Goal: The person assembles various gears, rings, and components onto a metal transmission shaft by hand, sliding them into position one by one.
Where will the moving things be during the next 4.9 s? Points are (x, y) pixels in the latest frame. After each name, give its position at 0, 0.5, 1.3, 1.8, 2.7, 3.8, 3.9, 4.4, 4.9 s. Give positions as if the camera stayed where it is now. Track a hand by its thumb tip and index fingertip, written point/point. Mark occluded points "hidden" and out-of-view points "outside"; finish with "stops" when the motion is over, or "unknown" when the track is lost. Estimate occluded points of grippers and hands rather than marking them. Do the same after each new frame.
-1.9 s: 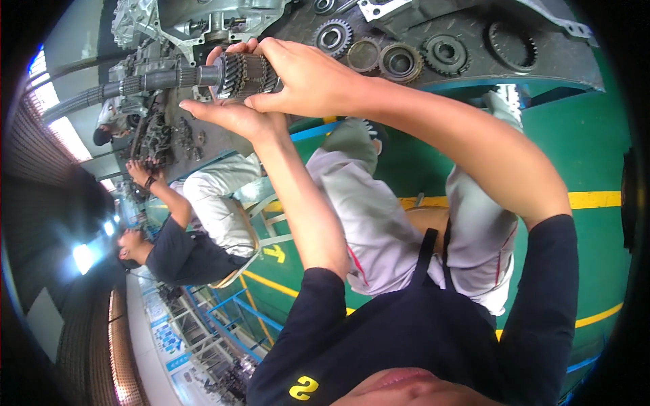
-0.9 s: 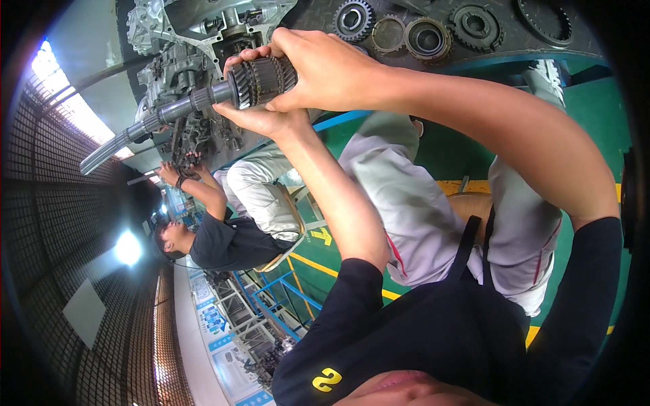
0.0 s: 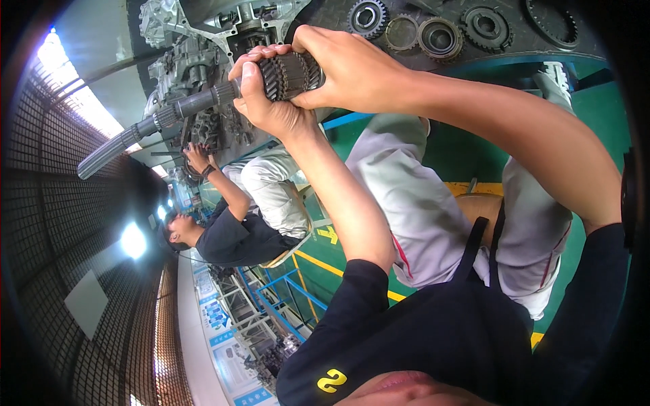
splined transmission shaft with gears: (225, 92) (222, 98) (218, 98) (218, 95) (216, 98) (349, 62) (343, 59) (316, 43) (301, 21)
helical gear with brass rim: (440, 39) (440, 39) (440, 39) (440, 39) (440, 39) hidden hidden (422, 48) (427, 46)
left hand: (241, 70)/(251, 58) (234, 75)/(245, 64) (225, 74)/(236, 63) (219, 73)/(232, 62) (220, 75)/(231, 61) (258, 19)/(255, 12) (254, 20)/(251, 14) (275, 4)/(272, 1) (275, 7)/outside
right hand: (300, 98)/(305, 52) (297, 99)/(304, 55) (300, 97)/(293, 52) (301, 92)/(285, 51) (299, 92)/(280, 50) (322, 59)/(306, 30) (326, 46)/(311, 21) (447, 63)/(435, 27) (446, 58)/(436, 16)

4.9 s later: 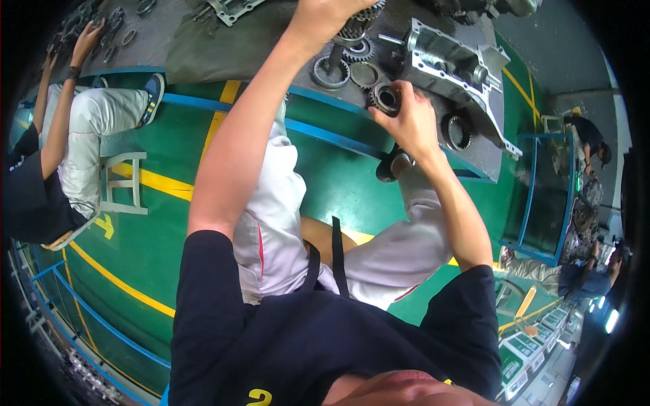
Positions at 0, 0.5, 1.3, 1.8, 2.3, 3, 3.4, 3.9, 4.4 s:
splined transmission shaft with gears: (360, 15) outside (377, 8) (373, 2) outside outside outside outside outside
helical gear with brass rim: (385, 98) outside hidden outside (374, 5) (373, 8) (372, 3) (368, 6) outside
left hand: outside (374, 30)/outside (393, 39)/(380, 5) (393, 35)/outside (381, 41)/(379, 8) (373, 42)/(373, 14) (376, 37)/(372, 8) (374, 41)/(373, 6) (352, 23)/(355, 4)

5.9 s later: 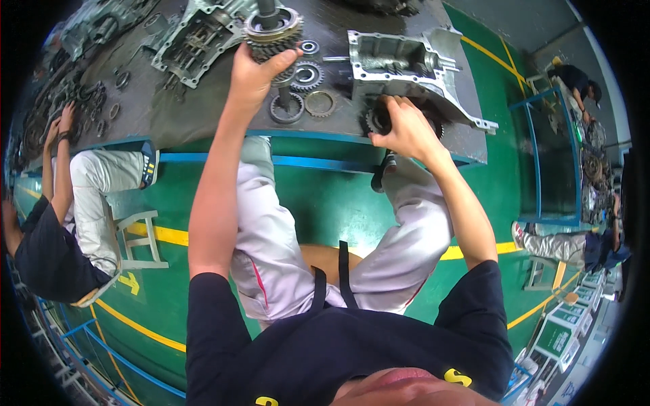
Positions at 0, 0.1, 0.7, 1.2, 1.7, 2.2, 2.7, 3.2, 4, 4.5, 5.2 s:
splined transmission shaft with gears: (269, 20) (273, 18) (295, 19) (283, 21) (297, 15) (303, 13) (305, 14) (296, 15) (276, 31) (284, 16) (289, 18)
helical gear with brass rim: (272, 30) (275, 27) (294, 29) (282, 30) (291, 31) (298, 28) (299, 27) (295, 25) (277, 31) (286, 31) (289, 38)
dark splined synchronizer hub: (380, 119) (372, 111) (319, 56) outside (266, 15) (279, 13) (281, 12) (284, 12) (271, 21) (274, 16) (276, 24)
internally toothed synchronizer sleeve: (435, 124) (435, 124) (435, 124) (435, 124) (435, 124) (435, 124) (435, 124) (435, 124) (423, 125) (399, 123) hidden
left hand: (292, 53)/(288, 35) (297, 51)/(288, 33) (316, 56)/(303, 26) (304, 56)/(291, 26) (317, 56)/(300, 21) (320, 55)/(308, 20) (322, 51)/(308, 15) (317, 50)/(306, 28) (292, 49)/(293, 38) (304, 52)/(299, 35) (308, 64)/(298, 32)

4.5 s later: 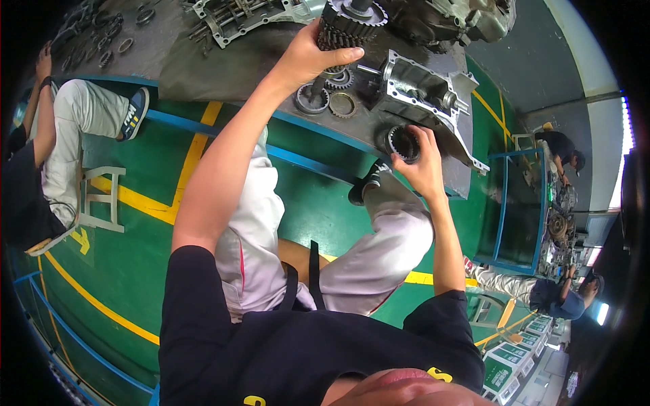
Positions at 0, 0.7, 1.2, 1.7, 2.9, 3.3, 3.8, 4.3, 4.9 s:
splined transmission shaft with gears: (352, 14) (356, 18) (368, 17) (365, 8) (383, 16) (389, 20) (381, 23) (367, 13) (358, 14)
helical gear with brass rim: (347, 28) (347, 35) (356, 34) (345, 31) (359, 37) (362, 39) hidden hidden hidden
dark splined synchronizer hub: (355, 12) (355, 21) (366, 22) (359, 19) (375, 23) (381, 25) (374, 27) (361, 18) (354, 21)
internally toothed synchronizer sleeve: (403, 143) hidden outside (356, 2) (374, 12) (378, 15) (361, 27) (356, 21) (347, 24)
thin brass synchronizer ring: (342, 104) (342, 104) (342, 104) (342, 104) (342, 104) (342, 104) (342, 104) (342, 104) (357, 105)
left hand: (358, 53)/(355, 36) (358, 66)/(355, 34) (366, 69)/(360, 32) (362, 61)/(356, 24) (372, 73)/(370, 32) (372, 77)/(373, 37) (373, 71)/(369, 35) (364, 62)/(362, 34) (359, 65)/(353, 33)

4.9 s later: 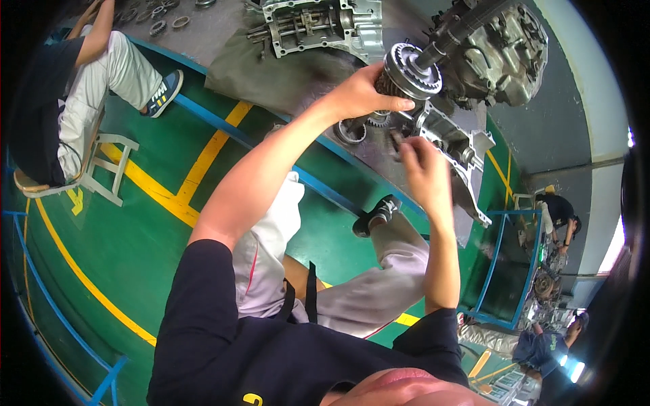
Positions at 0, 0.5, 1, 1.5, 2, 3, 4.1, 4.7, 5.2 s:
splined transmission shaft with gears: (419, 64) (429, 70) (435, 66) (440, 76) (443, 73) (394, 48) (405, 63) (403, 63) (412, 59)
dark splined synchronizer hub: (414, 69) (423, 75) hidden hidden hidden (395, 49) (402, 66) hidden hidden
internally toothed synchronizer sleeve: (412, 72) (421, 78) (416, 77) (420, 84) (421, 80) (391, 56) (399, 72) (398, 69) (396, 74)
thin brass synchronizer ring: (396, 144) (523, 7) (427, 58) (435, 80) (438, 77) (401, 46) (408, 63) hidden hidden
silver toothed gear: (378, 119) (378, 119) (378, 119) (378, 119) (378, 119) (372, 113) (568, 32) (452, 37) (431, 57)
left hand: (410, 110)/(409, 79) (417, 115)/(416, 82) (418, 114)/(418, 83) (419, 120)/(425, 87) (419, 117)/(422, 91) (394, 89)/(397, 76) (400, 106)/(402, 85) (402, 105)/(405, 78) (405, 105)/(408, 77)
right hand: (403, 149)/(405, 145) (528, 27)/(532, 20) (441, 86)/(463, 66) (417, 91)/(452, 63) (431, 77)/(450, 43) (373, 123)/(374, 111) (531, 17)/(544, 12) (422, 49)/(478, 22) (407, 66)/(443, 41)

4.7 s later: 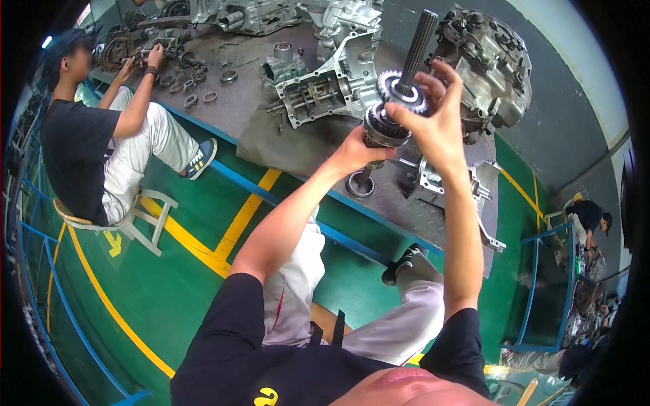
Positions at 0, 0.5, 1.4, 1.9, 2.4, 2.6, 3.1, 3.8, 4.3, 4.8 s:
splined transmission shaft with gears: (389, 120) (395, 114) (399, 110) (393, 110) (401, 110) (398, 111) (393, 112) (400, 119) (409, 117) (414, 111)
internally toothed synchronizer sleeve: (386, 126) (385, 131) (393, 131) (387, 129) (393, 130) (390, 132) (387, 128) (389, 135) (398, 135) (398, 129)
silver toothed gear: (402, 92) (397, 112) (400, 110) (393, 110) (401, 111) (399, 112) (392, 109) (393, 118) (403, 115) (410, 112)
small steel ball bearing: hidden hidden hidden hidden (474, 34) (445, 18) (404, 85) (408, 102) (417, 104) (418, 101)
left hand: (393, 156)/(394, 133) (396, 156)/(396, 131) (398, 154)/(399, 136) (392, 155)/(392, 140) (397, 157)/(398, 138) (396, 159)/(395, 140) (395, 153)/(394, 134) (399, 162)/(399, 137) (407, 157)/(403, 133) (407, 154)/(402, 132)
right hand: (387, 108)/(433, 65) (383, 124)/(412, 93) (379, 144)/(378, 130) (388, 121)/(389, 111) (488, 44)/(479, 22) (433, 31)/(447, 7) (396, 89)/(421, 53) (397, 108)/(412, 91) (405, 109)/(420, 103) (401, 128)/(424, 96)

